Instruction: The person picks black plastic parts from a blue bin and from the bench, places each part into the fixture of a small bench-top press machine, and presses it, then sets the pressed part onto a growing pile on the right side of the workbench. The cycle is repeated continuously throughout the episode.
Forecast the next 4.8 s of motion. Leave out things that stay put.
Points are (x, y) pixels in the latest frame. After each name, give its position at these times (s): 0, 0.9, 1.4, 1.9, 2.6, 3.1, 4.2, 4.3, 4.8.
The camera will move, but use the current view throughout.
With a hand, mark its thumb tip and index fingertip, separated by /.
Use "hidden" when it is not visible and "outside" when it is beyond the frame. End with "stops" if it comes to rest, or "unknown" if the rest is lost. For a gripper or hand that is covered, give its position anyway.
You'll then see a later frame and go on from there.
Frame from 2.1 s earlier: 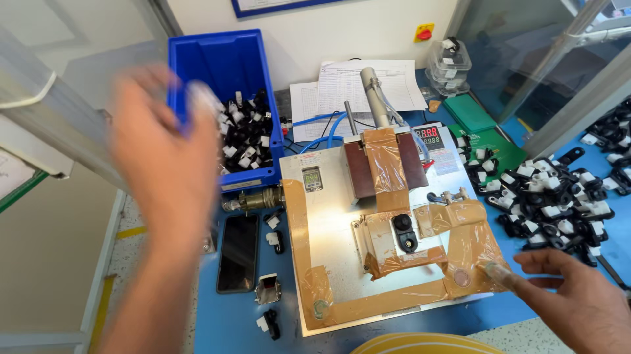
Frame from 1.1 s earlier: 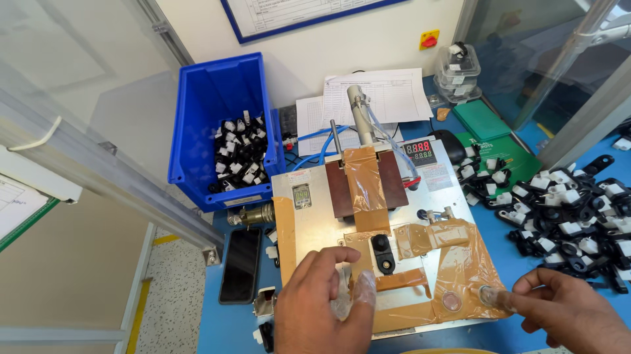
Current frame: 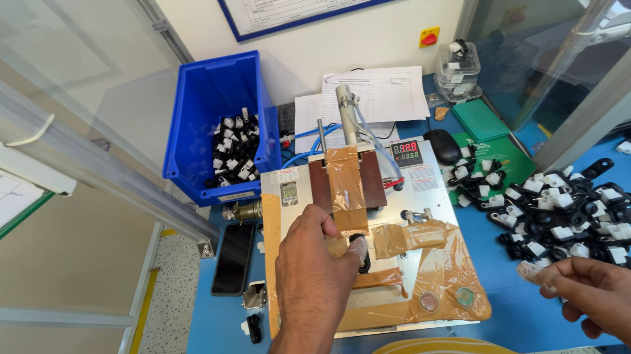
black plastic part with white connector: (361, 253) (361, 253) (361, 253) (361, 253) (356, 252) (364, 253) (173, 112) hidden hidden
black plastic part with white connector: hidden (466, 197) (487, 204) (510, 299) (512, 307) (472, 329) (361, 254) stops
left hand: (363, 243)/(328, 231) (352, 246)/(318, 236) (350, 250)/(322, 243) (357, 257)/(331, 250) (352, 261)/(339, 243) (352, 259)/(348, 240) (100, 81)/(63, 58) (109, 99)/(83, 79) (312, 290)/(313, 267)
right hand: (536, 272)/(555, 287) (475, 213)/(457, 193) (486, 211)/(488, 202) (490, 297)/(502, 294) (503, 306)/(502, 287) (473, 337)/(484, 315) (401, 275)/(428, 262) (453, 294)/(487, 283) (492, 303)/(513, 309)

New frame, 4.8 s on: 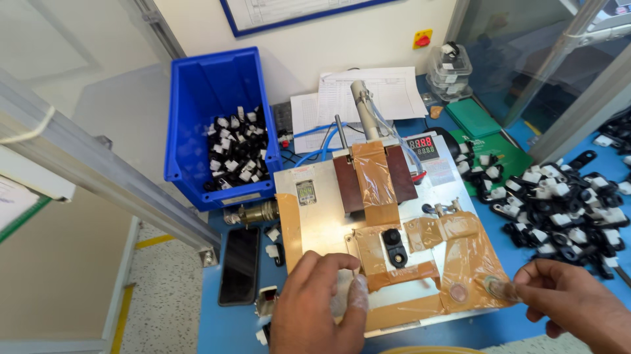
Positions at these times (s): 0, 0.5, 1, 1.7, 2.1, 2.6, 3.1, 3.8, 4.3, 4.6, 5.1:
black plastic part with white connector: hidden hidden hidden hidden hidden hidden (501, 195) (536, 290) (540, 263) (540, 282) (500, 304)
left hand: (357, 284)/(353, 261) (393, 267)/(383, 242) (400, 258)/(386, 237) (398, 234)/(368, 230) (398, 235)/(370, 229) (399, 239)/(373, 233) (399, 237)/(375, 230) (421, 245)/(399, 239) (396, 252)/(375, 240) (399, 244)/(386, 227) (395, 249)/(385, 234)
right hand: (507, 288)/(526, 292) (493, 288)/(518, 293) (487, 285)/(518, 295) (528, 261)/(536, 268) (482, 190)/(488, 177) (484, 209)/(475, 188) (504, 198)/(501, 188) (538, 289)/(531, 280) (503, 287)/(538, 258) (530, 279)/(529, 267) (504, 301)/(499, 286)

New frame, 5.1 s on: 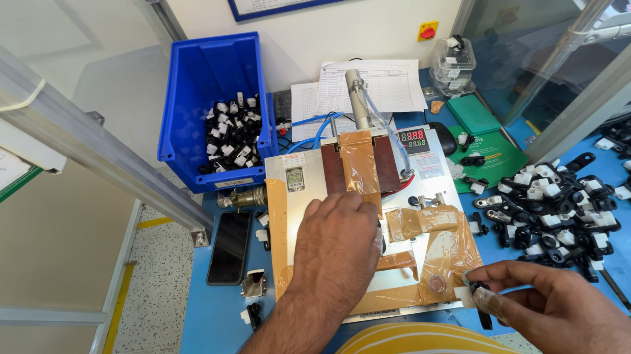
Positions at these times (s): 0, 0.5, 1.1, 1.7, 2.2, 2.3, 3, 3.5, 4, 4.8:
black plastic part with white connector: (381, 239) (293, 241) hidden hidden hidden hidden hidden hidden hidden hidden
black plastic part with white connector: (479, 302) (379, 237) (373, 237) stops
left hand: (373, 240)/(365, 225) (270, 242)/(255, 231) (148, 45)/(105, 26) (325, 260)/(314, 228) (366, 250)/(356, 217) (364, 251)/(355, 219) (378, 250)/(361, 223) (375, 229)/(344, 222) (371, 228)/(336, 220) (369, 231)/(342, 222)
right hand: (483, 299)/(480, 284) (376, 237)/(387, 225) (449, 266)/(462, 252) (489, 285)/(508, 298) (477, 281)/(503, 293) (476, 280)/(502, 292) (484, 273)/(506, 291) (509, 266)/(522, 278) (471, 227)/(477, 215) (506, 236)/(496, 222)

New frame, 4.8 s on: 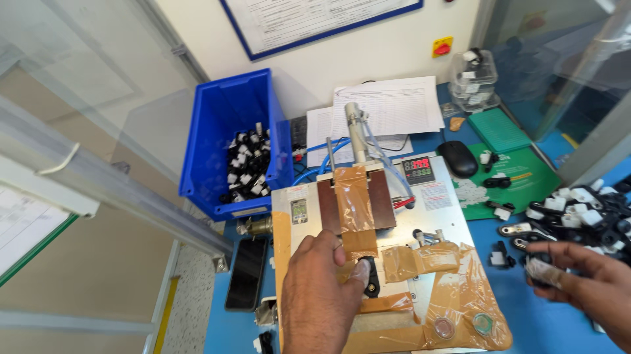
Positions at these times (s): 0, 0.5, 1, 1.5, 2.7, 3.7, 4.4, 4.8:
black plastic part with white connector: (371, 277) (371, 277) (371, 277) (371, 277) (375, 281) (253, 206) hidden hidden
black plastic part with white connector: (537, 269) (551, 307) (531, 333) (568, 320) outside (377, 278) (391, 284) (376, 279)
left hand: (365, 269)/(336, 260) (362, 273)/(338, 263) (347, 287)/(324, 278) (360, 288)/(345, 272) (371, 279)/(362, 266) (247, 199)/(240, 195) (268, 297)/(263, 277) (270, 335)/(267, 306)
right hand: (540, 268)/(529, 251) (549, 304)/(545, 288) (496, 321)/(525, 323) (524, 328)/(564, 321) outside (387, 275)/(394, 266) (398, 289)/(409, 272) (369, 276)/(386, 260)

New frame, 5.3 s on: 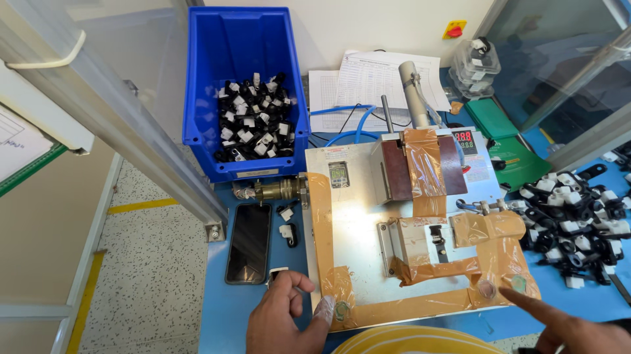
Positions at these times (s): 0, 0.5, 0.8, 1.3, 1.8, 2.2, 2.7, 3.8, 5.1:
black plastic part with white connector: (470, 271) (490, 292) (448, 246) (439, 244) stops
left hand: (330, 304)/(306, 290) (335, 309)/(307, 294) (327, 314)/(301, 299) (335, 314)/(306, 297) (343, 305)/(309, 283) (343, 324)/(308, 302) (355, 317)/(325, 290) (379, 291)/(348, 272) (438, 231)/(404, 205)
right hand: (528, 353)/(507, 290) (494, 293)/(502, 253) (452, 241)/(460, 230) (438, 235)/(444, 221) (431, 231)/(440, 221) (431, 232)/(439, 219) (449, 246)/(451, 230) (494, 284)/(520, 292) (527, 284)/(531, 287)

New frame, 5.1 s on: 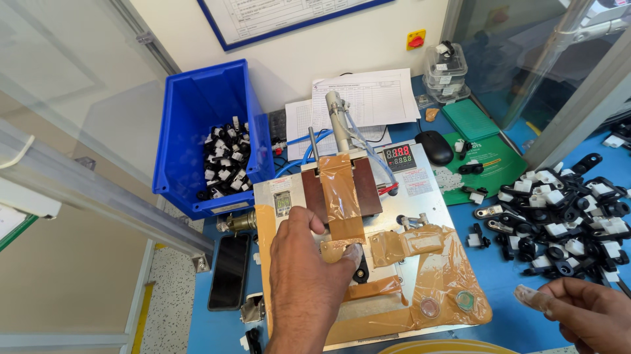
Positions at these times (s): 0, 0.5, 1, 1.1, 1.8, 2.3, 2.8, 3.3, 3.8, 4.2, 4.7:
black plastic part with white connector: (359, 265) (359, 265) (359, 265) (359, 265) (359, 265) (359, 265) (360, 261) (283, 226) (242, 246) hidden hidden
black plastic part with white connector: hidden (500, 242) (489, 239) (493, 243) (522, 322) (522, 344) (491, 343) (374, 268) (370, 262) (360, 267) outside
left hand: (359, 250)/(319, 228) (359, 251)/(320, 237) (355, 254)/(322, 238) (354, 254)/(319, 237) (348, 247)/(317, 235) (346, 257)/(329, 236) (358, 263)/(350, 245) (273, 233)/(264, 219) (241, 250)/(231, 241) (203, 134)/(182, 123) (256, 335)/(248, 303)
right hand: (535, 296)/(544, 299) (496, 255)/(490, 234) (499, 249)/(494, 236) (505, 247)/(498, 231) (522, 332)/(511, 290) (512, 346)/(495, 290) (508, 343)/(500, 321) (376, 265)/(391, 252) (367, 258)/(381, 250) (352, 260)/(367, 240) (491, 349)/(489, 297)

